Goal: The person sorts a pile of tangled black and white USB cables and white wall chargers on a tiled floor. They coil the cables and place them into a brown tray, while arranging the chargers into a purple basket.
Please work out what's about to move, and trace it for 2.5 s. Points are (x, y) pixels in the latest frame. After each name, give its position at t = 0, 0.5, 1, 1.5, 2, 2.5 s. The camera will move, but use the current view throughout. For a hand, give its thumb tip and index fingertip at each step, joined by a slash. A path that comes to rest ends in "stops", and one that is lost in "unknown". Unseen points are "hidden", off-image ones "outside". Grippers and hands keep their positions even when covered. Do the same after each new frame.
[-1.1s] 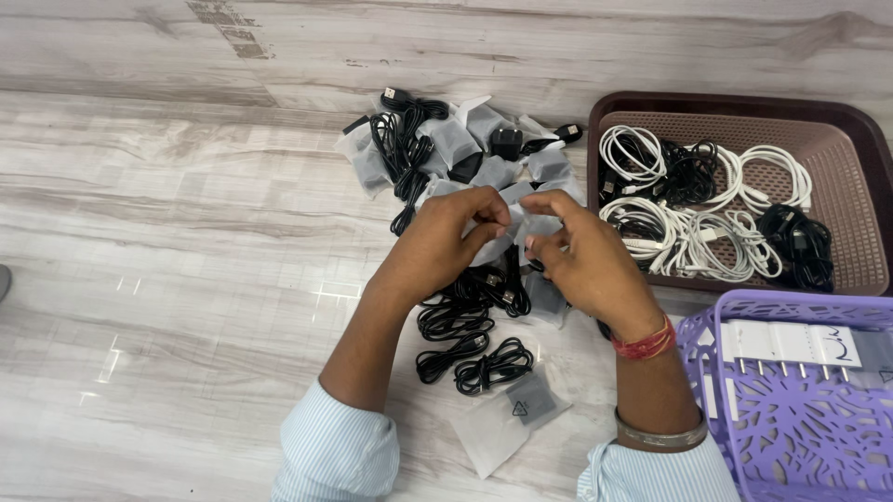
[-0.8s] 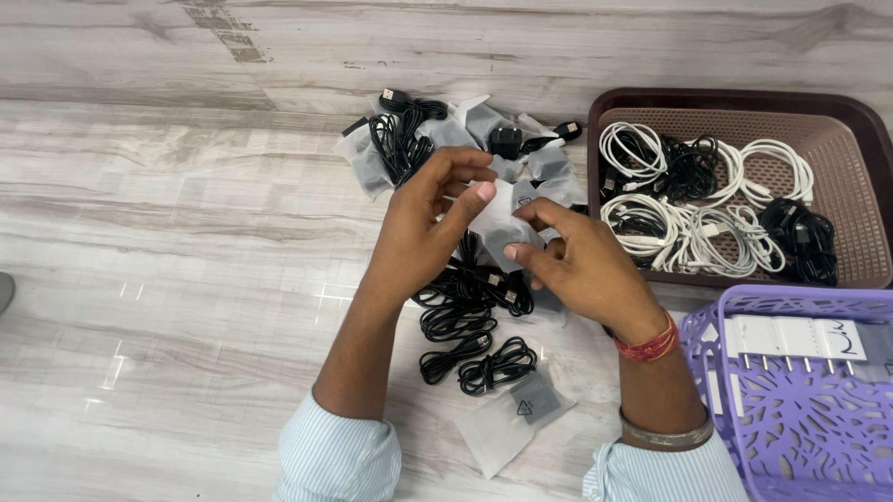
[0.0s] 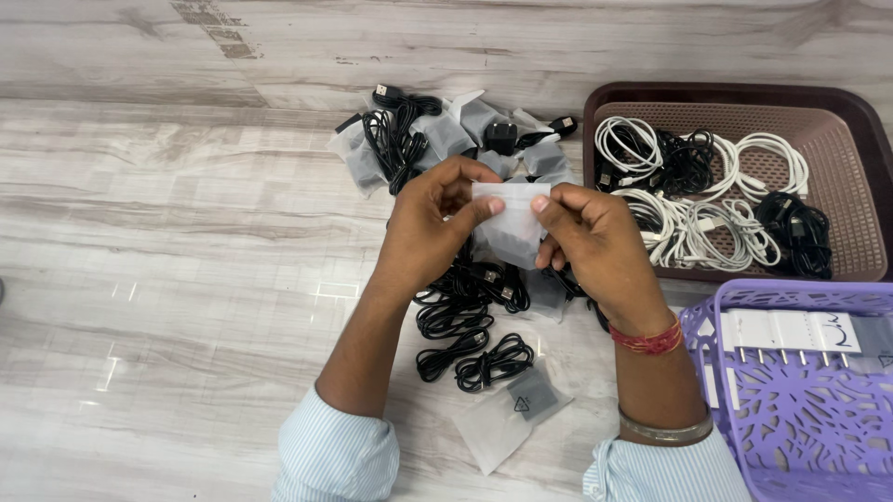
black charger in frosted plastic pouch: (511, 223) (511, 223) (511, 225) (517, 238) (515, 256) (542, 220)
left hand: (500, 199)/(496, 184) (532, 217)/(534, 197) (505, 201)/(510, 188) (509, 234)/(497, 198) (504, 276)/(515, 238) (525, 231)/(530, 218)
right hand: (534, 203)/(527, 224) (532, 206)/(509, 211) (528, 219)/(527, 222) (531, 240)/(545, 248) (532, 234)/(553, 231) (558, 202)/(542, 217)

